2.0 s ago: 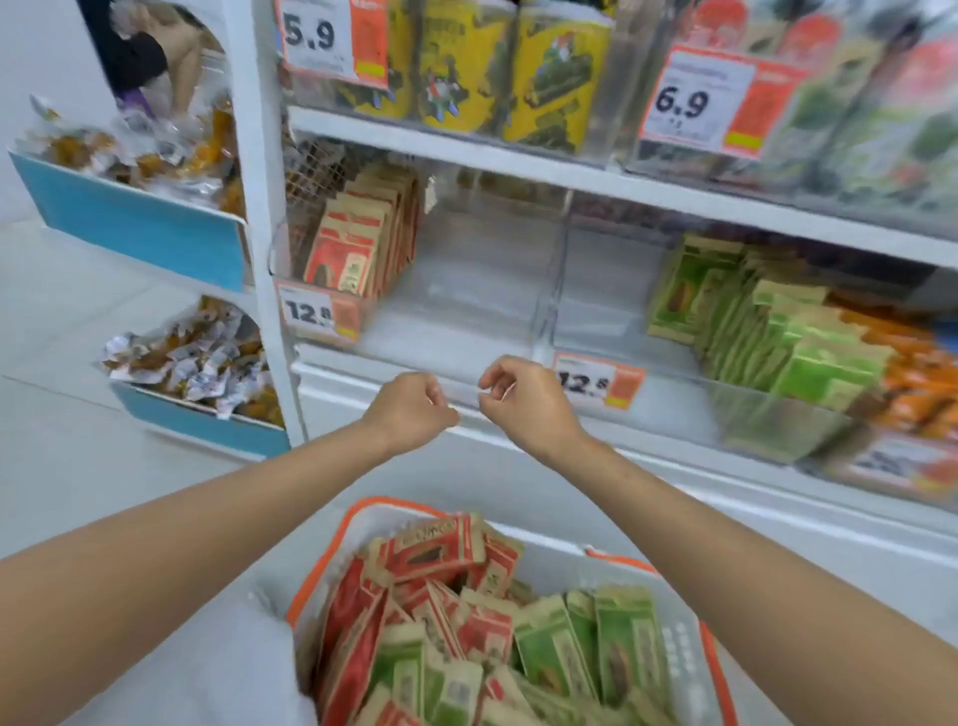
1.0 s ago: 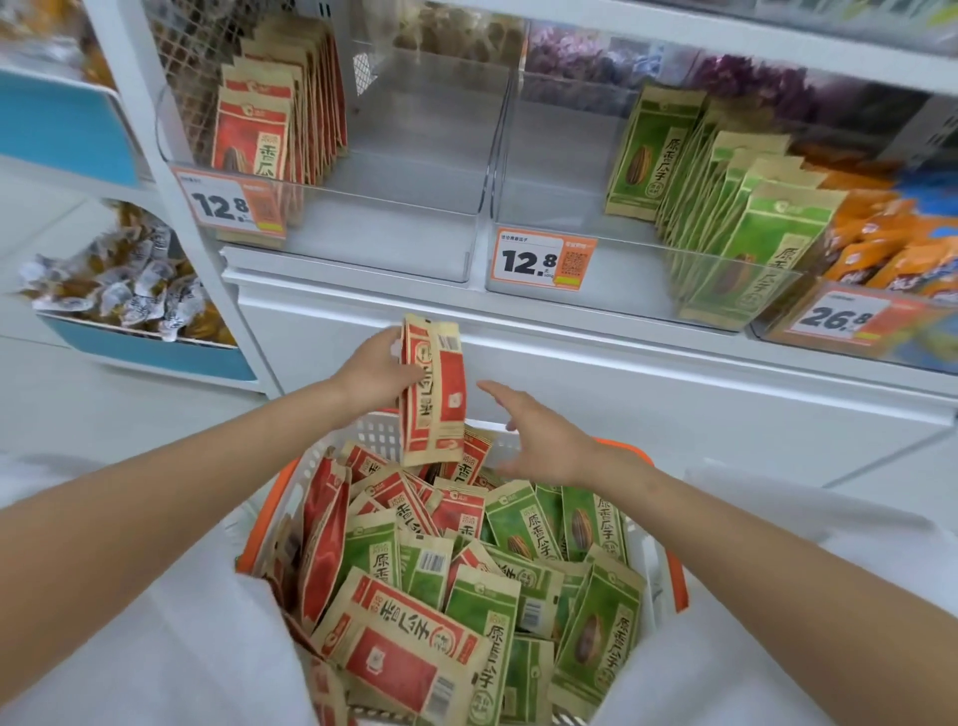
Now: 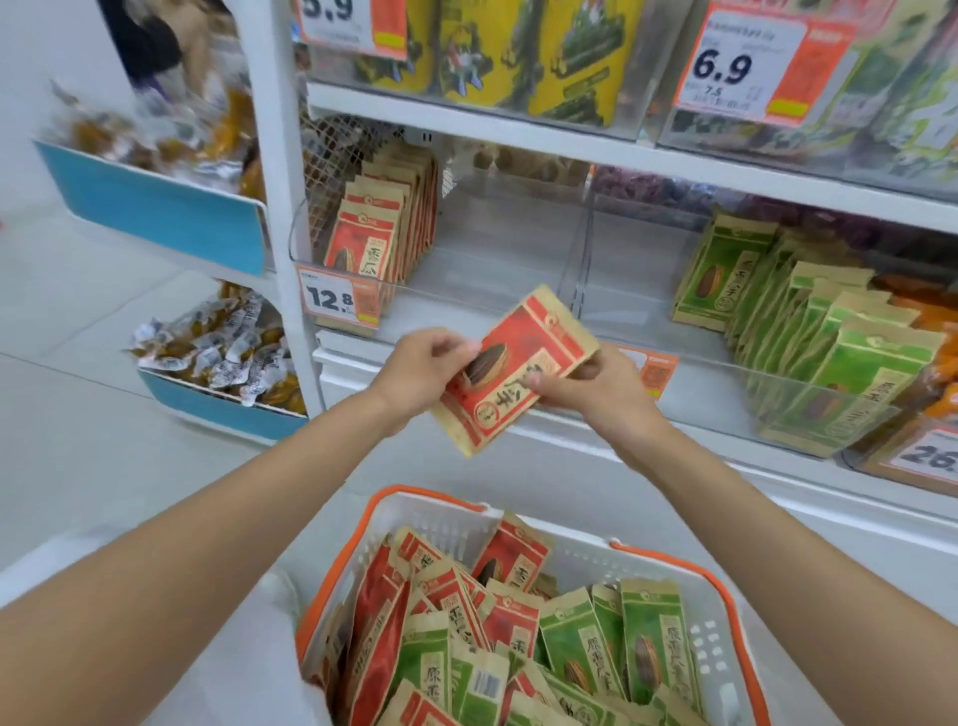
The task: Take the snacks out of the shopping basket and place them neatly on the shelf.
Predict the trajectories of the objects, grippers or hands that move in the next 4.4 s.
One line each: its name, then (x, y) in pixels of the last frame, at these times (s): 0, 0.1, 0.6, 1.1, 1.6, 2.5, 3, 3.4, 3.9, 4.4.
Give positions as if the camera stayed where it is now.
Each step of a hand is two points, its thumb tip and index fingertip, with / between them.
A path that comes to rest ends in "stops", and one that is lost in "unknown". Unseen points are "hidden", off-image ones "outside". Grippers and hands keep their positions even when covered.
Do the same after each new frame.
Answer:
red sunflower seed packet: (512, 368) (491, 283) (369, 239) (365, 240) (360, 240) (342, 239) stops
left hand: (476, 345)/(476, 365) (445, 271)/(455, 275) (339, 248)/(338, 232) (323, 238)/(327, 246) (332, 235)/(328, 190) (330, 251)/(313, 195) (470, 412)/(460, 418) (459, 526)/(480, 538) (466, 529)/(486, 538) (472, 518)/(490, 518)
right hand: (527, 388)/(537, 365) (505, 312)/(522, 284) (368, 280)/(378, 252) (362, 297)/(365, 277) (355, 281)/(372, 260) (409, 279)/(402, 284) (499, 411)/(488, 409) (564, 591)/(551, 584) (523, 636)/(514, 613) (549, 597)/(547, 603)

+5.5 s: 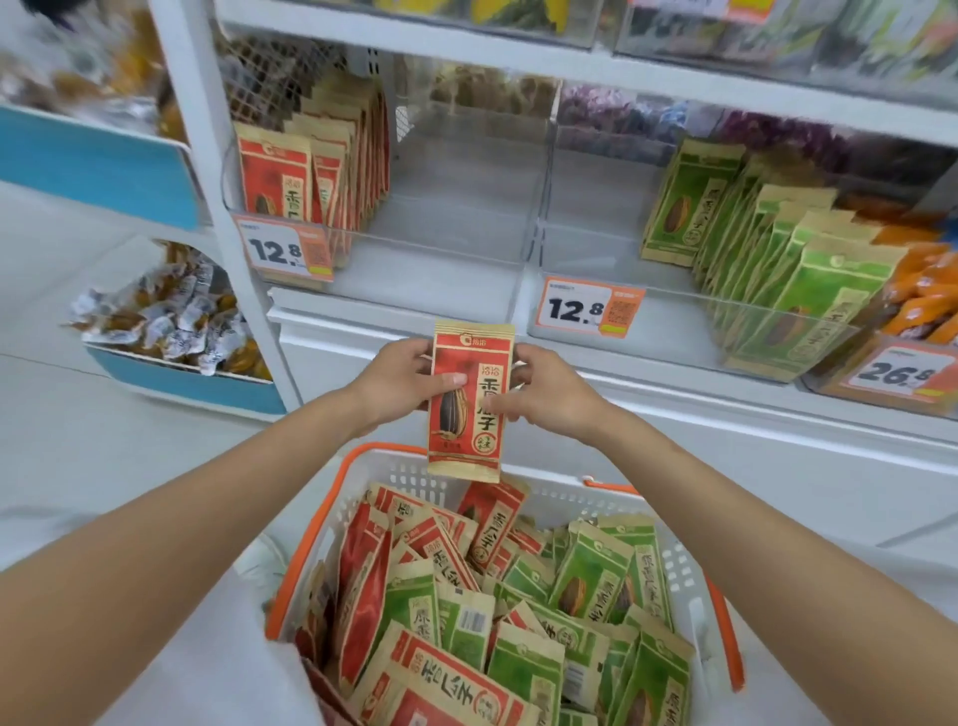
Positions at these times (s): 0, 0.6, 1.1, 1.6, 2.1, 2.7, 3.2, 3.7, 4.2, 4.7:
red sunflower seed packet: (469, 401) (302, 114) (282, 194) (278, 186) (273, 186) (273, 186) (273, 186) (273, 186) hidden hidden
red sunflower seed packet: (491, 516) (491, 516) (491, 516) (491, 516) (491, 516) (491, 516) (487, 518) (466, 424) (310, 141) (299, 168)
left hand: (466, 377)/(463, 363) (279, 83)/(275, 60) (246, 181)/(243, 186) (251, 188)/(251, 201) (275, 201)/(267, 211) (427, 497)/(429, 486) (459, 481)/(467, 461) (455, 415)/(453, 409) (279, 137)/(290, 119) (266, 166)/(261, 166)
right hand: (485, 403)/(487, 373) (322, 126)/(326, 96) (305, 213)/(310, 207) (308, 226)/(317, 214) (348, 207)/(353, 191) (509, 552)/(504, 527) (509, 518)/(517, 509) (498, 404)/(509, 393) (337, 169)/(341, 139) (305, 171)/(315, 160)

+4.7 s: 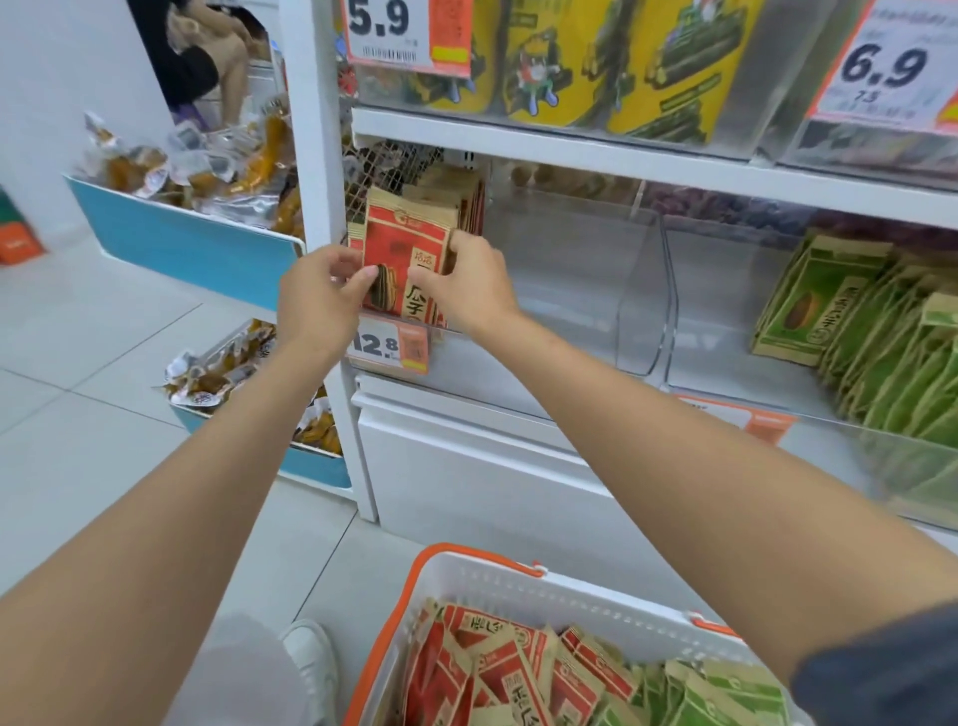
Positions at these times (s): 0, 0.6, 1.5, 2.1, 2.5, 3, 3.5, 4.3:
red sunflower seed packet: (404, 262) (377, 284) (372, 282) (372, 282) (372, 282) (372, 282) hidden hidden
red sunflower seed packet: hidden hidden outside (474, 695) (558, 600) (428, 248) (384, 246) (378, 256)
left hand: (373, 261)/(367, 259) (355, 284)/(335, 286) (485, 609)/(509, 615) (506, 617)/(503, 622) (576, 514)/(569, 502) (388, 204)/(387, 185) (340, 205)/(353, 194) (339, 229)/(349, 215)
right hand: (411, 266)/(420, 253) (403, 292)/(417, 306) (626, 673)/(609, 656) (570, 677)/(566, 650) (550, 625)/(549, 600) (457, 290)/(461, 256) (409, 271)/(420, 261) (397, 287)/(410, 297)

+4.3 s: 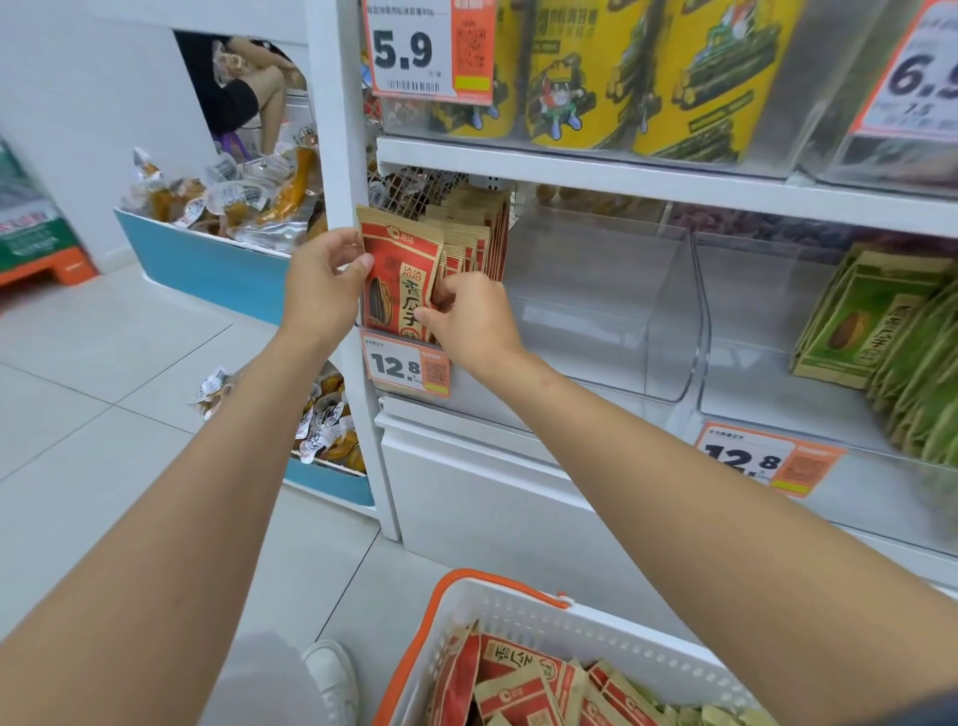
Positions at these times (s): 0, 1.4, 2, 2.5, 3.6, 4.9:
red sunflower seed packet: (401, 280) (400, 303) (411, 297) (417, 309) (407, 307) (398, 312)
left hand: (364, 254)/(374, 239) (366, 288)/(366, 267) (440, 282)/(408, 242) (401, 263)/(400, 231) (376, 274)/(389, 272) (582, 702)/(591, 714)
right hand: (420, 309)/(433, 319) (431, 274)/(461, 303) (513, 227)/(472, 281) (451, 257)/(411, 310) (429, 321)/(440, 347) outside

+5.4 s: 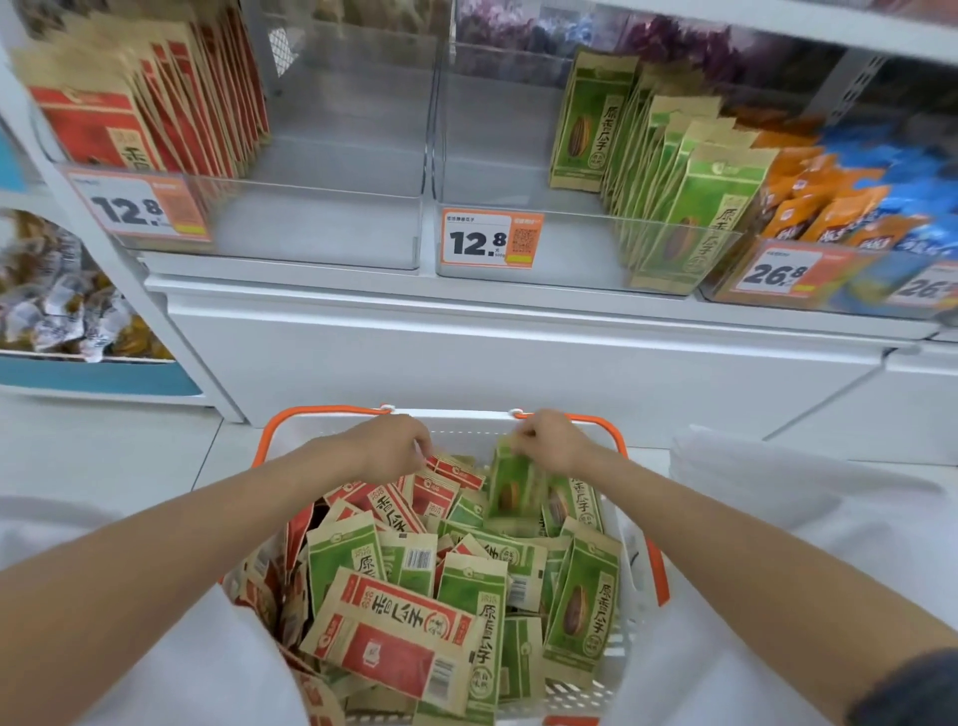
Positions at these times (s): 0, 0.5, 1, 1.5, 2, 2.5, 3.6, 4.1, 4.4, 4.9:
green sunflower seed packet: (515, 485) (491, 379) (583, 144) (586, 141) (591, 137) (596, 133) stops
green sunflower seed packet: (573, 504) (573, 504) (573, 504) (573, 504) (573, 504) (573, 504) (573, 504) (560, 484) (505, 463) (504, 303)
left hand: (427, 454)/(434, 450) (490, 369)/(491, 364) (570, 107)/(546, 145) (571, 138)/(570, 129) (578, 141)/(556, 149) (572, 152)/(563, 154) (462, 404)/(455, 408) (447, 470)/(448, 471) (518, 478)/(522, 460) (519, 297)/(526, 278)
right hand: (523, 447)/(536, 464) (557, 334)/(563, 326) (537, 418)/(527, 416) (636, 304)/(643, 215) (630, 293)/(643, 214) (632, 288)/(645, 212) (566, 472)/(554, 463) (587, 529)/(587, 540) (519, 407)/(526, 426) (635, 278)/(639, 204)

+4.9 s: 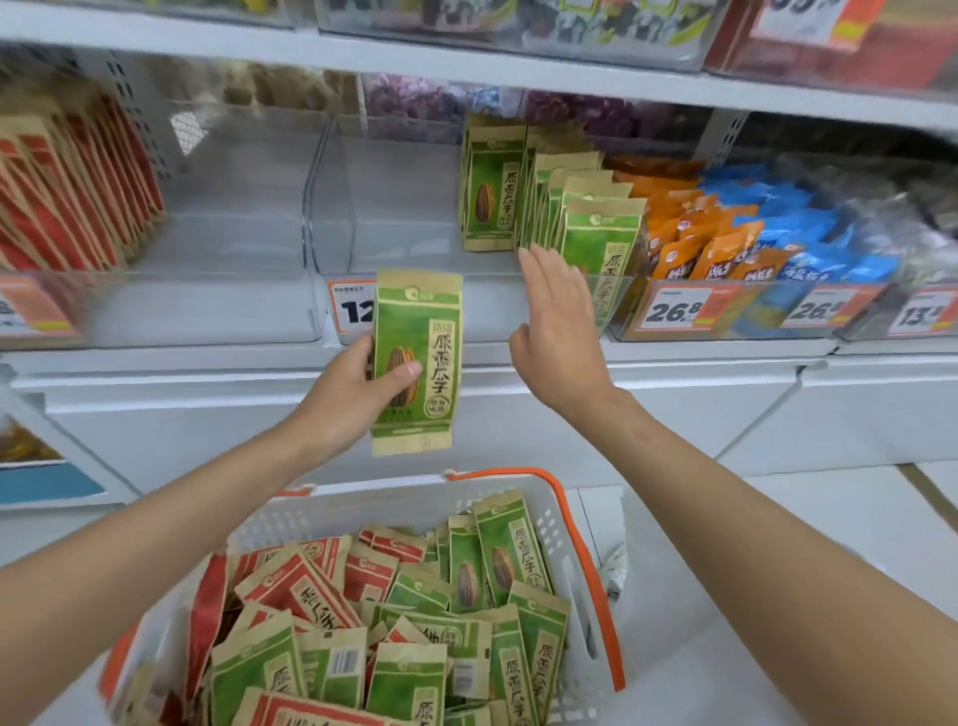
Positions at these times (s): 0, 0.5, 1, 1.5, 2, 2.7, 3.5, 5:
green sunflower seed packet: (416, 362) (442, 180) (471, 205) (488, 210) (490, 202) (494, 201) (494, 201) hidden
green sunflower seed packet: (510, 546) (510, 546) (510, 546) (510, 546) (510, 546) (510, 546) (511, 543) (478, 184)
left hand: (415, 362)/(420, 341) (442, 174)/(443, 174) (471, 207)/(457, 215) (485, 251)/(462, 245) (477, 239)/(461, 230) (391, 389)/(388, 382) (321, 549)/(316, 550) (479, 176)/(465, 169)
right hand: (535, 330)/(528, 258) (525, 347)/(527, 272) (497, 306)/(517, 273) (496, 306)/(519, 271) (498, 310)/(518, 272) (437, 413)/(440, 392) (538, 594)/(524, 592) (534, 334)/(528, 276)

